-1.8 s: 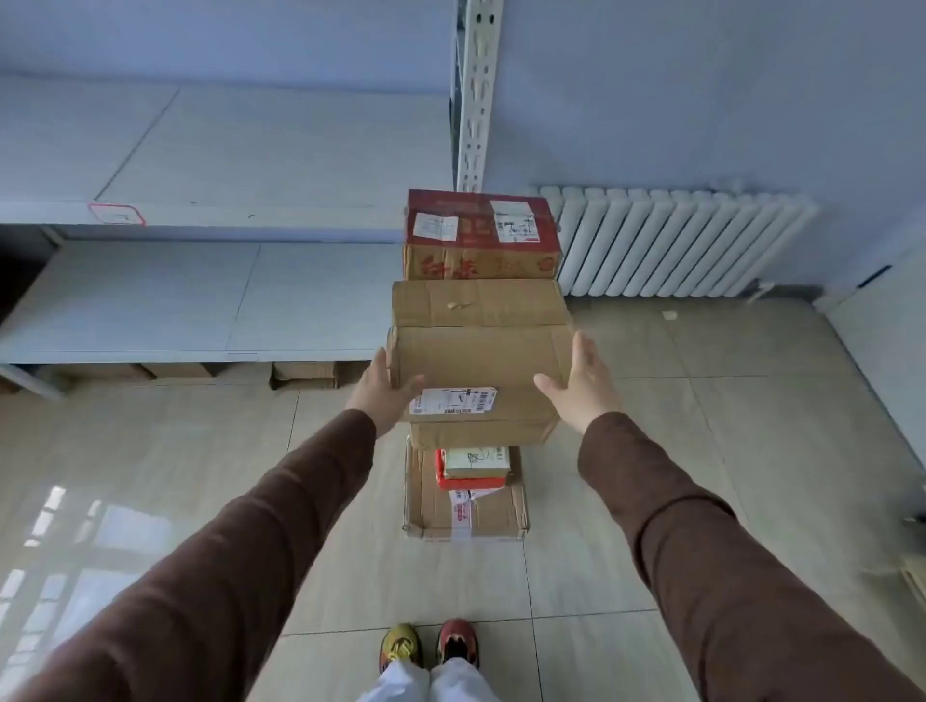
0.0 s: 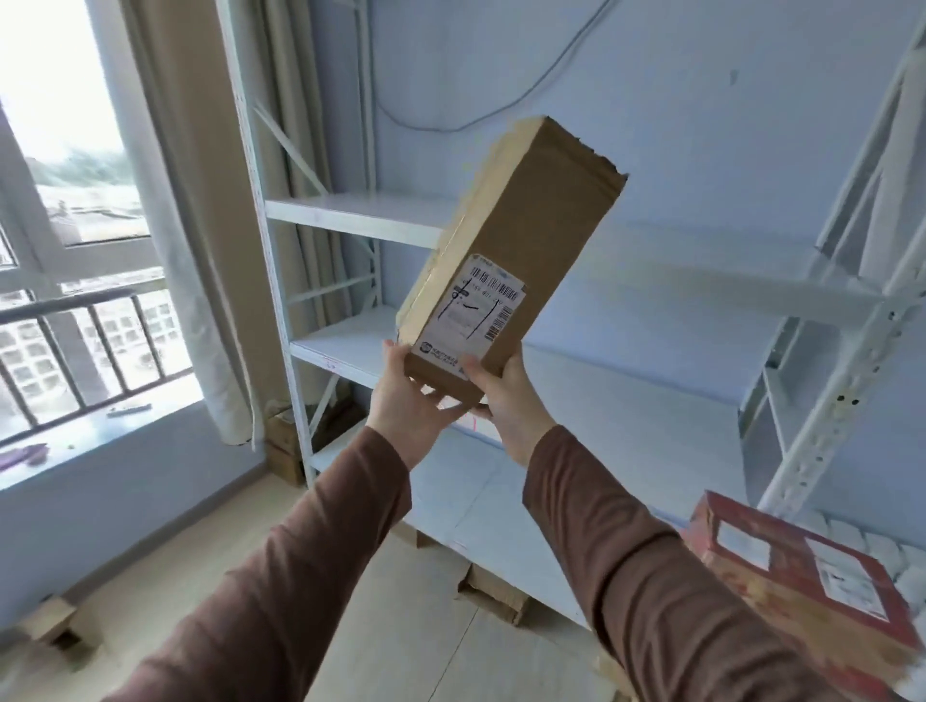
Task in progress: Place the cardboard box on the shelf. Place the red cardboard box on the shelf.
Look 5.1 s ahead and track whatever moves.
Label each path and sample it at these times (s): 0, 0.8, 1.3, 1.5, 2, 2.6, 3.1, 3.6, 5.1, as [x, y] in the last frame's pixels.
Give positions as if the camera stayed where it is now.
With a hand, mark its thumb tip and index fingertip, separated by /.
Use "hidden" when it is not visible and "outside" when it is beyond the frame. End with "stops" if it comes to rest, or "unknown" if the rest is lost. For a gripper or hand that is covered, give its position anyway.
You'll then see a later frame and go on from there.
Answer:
tall brown cardboard box: [506, 261] [325, 111] [325, 134] [337, 144] [359, 147] [364, 146] [366, 165] stops
red cardboard box: [803, 586] [803, 586] [803, 586] [803, 586] [803, 586] [803, 586] [803, 586] [803, 586] [774, 574]
left hand: [417, 346]/[440, 341] [312, 184]/[312, 163] [305, 182]/[311, 171] [316, 194]/[322, 182] [340, 193]/[344, 178] [345, 193]/[350, 179] [336, 192]/[329, 160] [416, 263]/[424, 225] [733, 544]/[722, 498]
right hand: [459, 354]/[480, 325] [332, 187]/[340, 165] [323, 190]/[336, 175] [329, 192]/[348, 181] [350, 194]/[373, 180] [355, 193]/[377, 184] [352, 196]/[372, 174] [425, 267]/[444, 237] [836, 601]/[897, 607]

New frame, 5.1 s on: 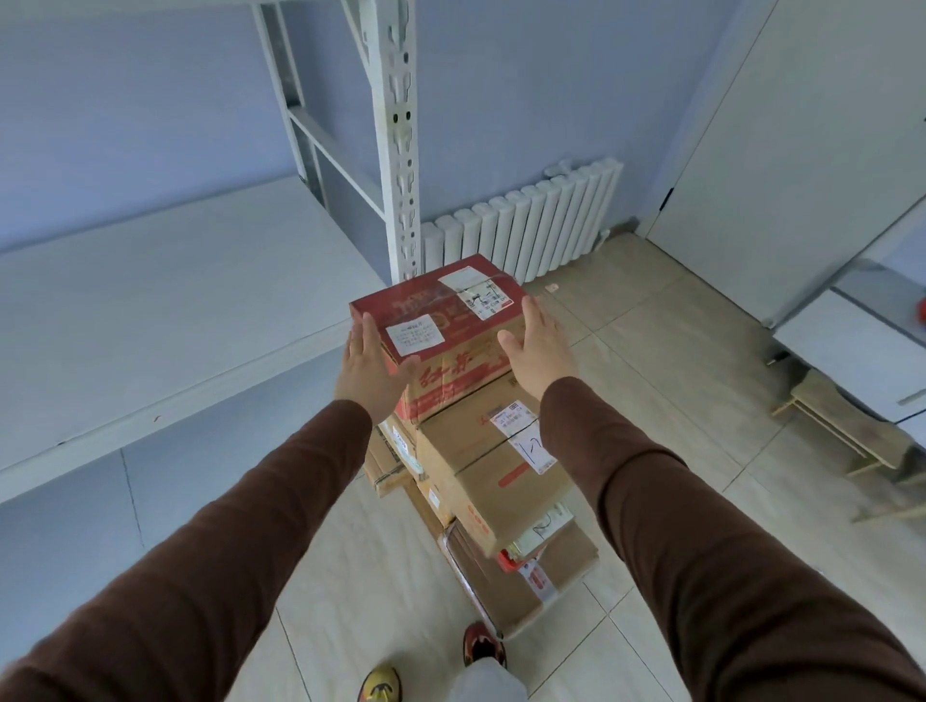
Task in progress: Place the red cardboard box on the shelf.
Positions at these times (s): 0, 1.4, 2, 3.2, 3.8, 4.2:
red cardboard box: [441, 326] [192, 468] outside outside outside outside
left hand: [420, 351]/[377, 310] [150, 542]/[49, 500] outside outside outside outside
right hand: [503, 329]/[527, 295] [384, 385]/[392, 352] outside outside outside outside

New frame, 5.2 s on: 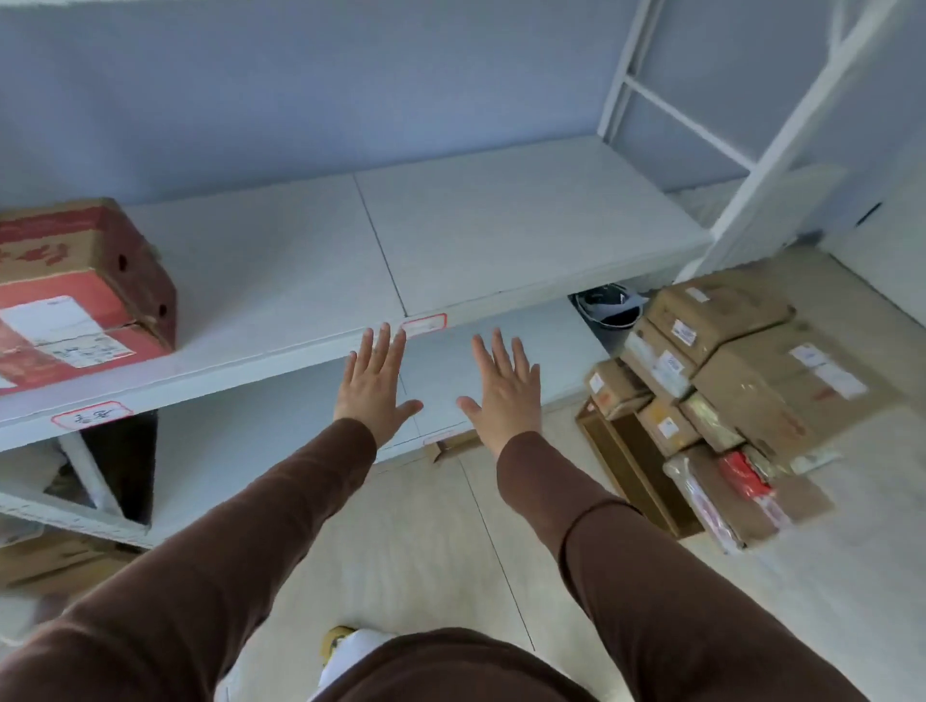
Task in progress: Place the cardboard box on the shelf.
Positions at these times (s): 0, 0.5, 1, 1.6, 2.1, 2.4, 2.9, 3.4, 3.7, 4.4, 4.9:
brown box with red stripe, marked 1-2: [793, 388] [793, 388] [793, 388] [802, 384] [802, 385] [799, 363] [737, 366] [631, 389] [531, 354] [336, 276] [277, 263]
left hand: [420, 395]/[394, 327] [735, 451]/[727, 376] [810, 413]/[788, 355] [805, 403]/[744, 396] [816, 425]/[760, 411] [815, 420]/[755, 398] [764, 482]/[689, 449] [670, 541]/[577, 511] [552, 483]/[470, 454] [309, 380]/[242, 355] [246, 347]/[204, 337]
right hand: [463, 391]/[481, 331] [793, 448]/[834, 398] [876, 418]/[913, 381] [889, 386]/[902, 370] [892, 398]/[892, 389] [894, 392]/[891, 381] [853, 408]/[851, 384] [751, 422]/[740, 378] [628, 389]/[626, 344] [427, 325]/[443, 308] [364, 316]/[384, 302]

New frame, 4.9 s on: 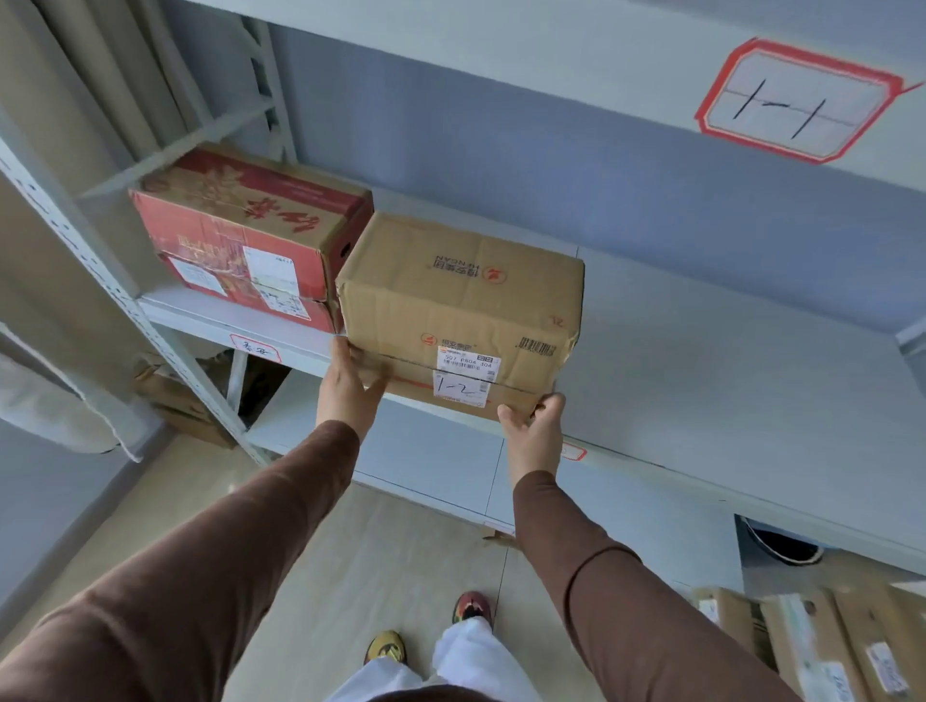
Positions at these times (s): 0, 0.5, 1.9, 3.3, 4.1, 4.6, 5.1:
brown box with red stripe, marked 1-2: [459, 316] [457, 305] [448, 280] stops
brown dumbbell box: [883, 637] [883, 637] [883, 637] [883, 637] [892, 648] [898, 651] [861, 616]
left hand: [386, 375]/[360, 348] [399, 372]/[361, 329] [412, 369]/[369, 329] outside outside/[892, 659] outside/[908, 666] outside/[888, 691]
right hand: [503, 409]/[531, 409] [488, 392]/[534, 369] [496, 389]/[548, 368] outside outside outside outside

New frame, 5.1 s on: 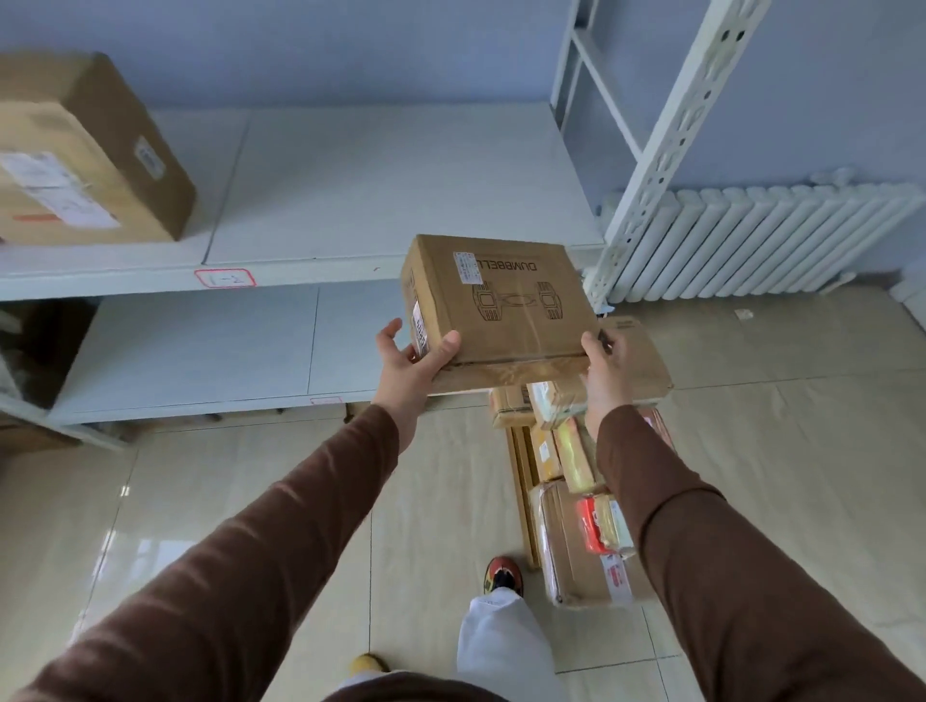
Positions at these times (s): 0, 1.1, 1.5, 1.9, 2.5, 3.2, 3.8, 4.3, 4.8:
brown dumbbell box: [499, 311] [290, 261] [267, 224] [205, 210] [93, 210] outside hidden outside outside
left hand: [461, 336]/[410, 321] [231, 407]/[135, 342] [232, 407]/[150, 316] [120, 355]/[137, 316] [23, 350]/outside outside unknown
right hand: [584, 337]/[588, 333] [328, 261]/[356, 243] [220, 322]/[256, 270] [185, 328]/[222, 246] [91, 325]/[115, 242] outside unknown

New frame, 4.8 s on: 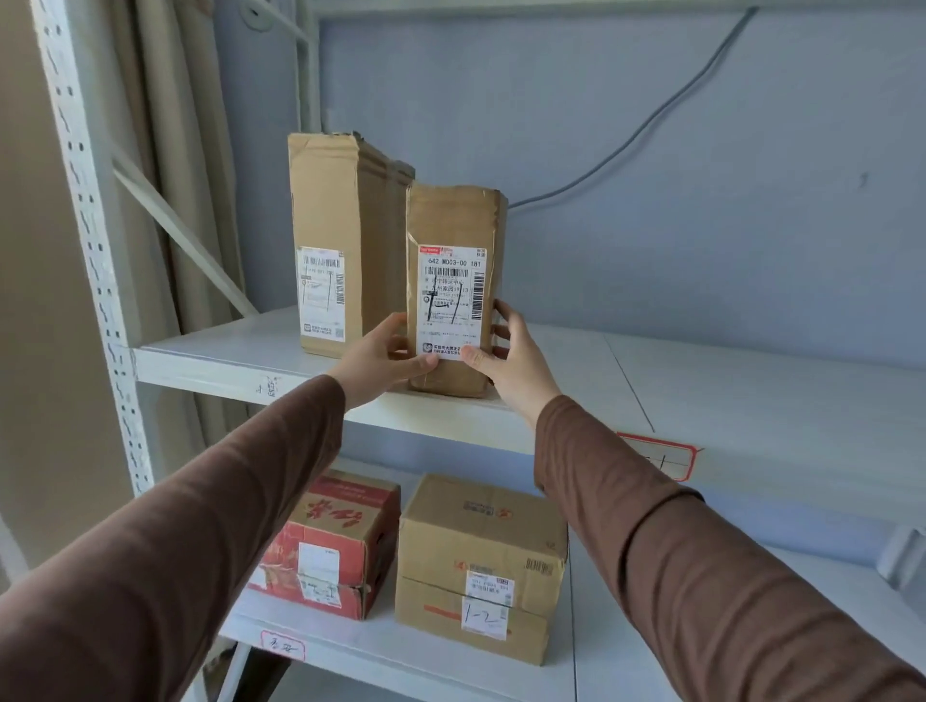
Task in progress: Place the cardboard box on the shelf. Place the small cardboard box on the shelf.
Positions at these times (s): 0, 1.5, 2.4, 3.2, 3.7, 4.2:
left hand: [436, 361]/[427, 329] [441, 350]/[410, 300] [843, 666]/[851, 544] outside outside outside
right hand: [461, 349]/[492, 300] [469, 350]/[502, 318] outside unknown

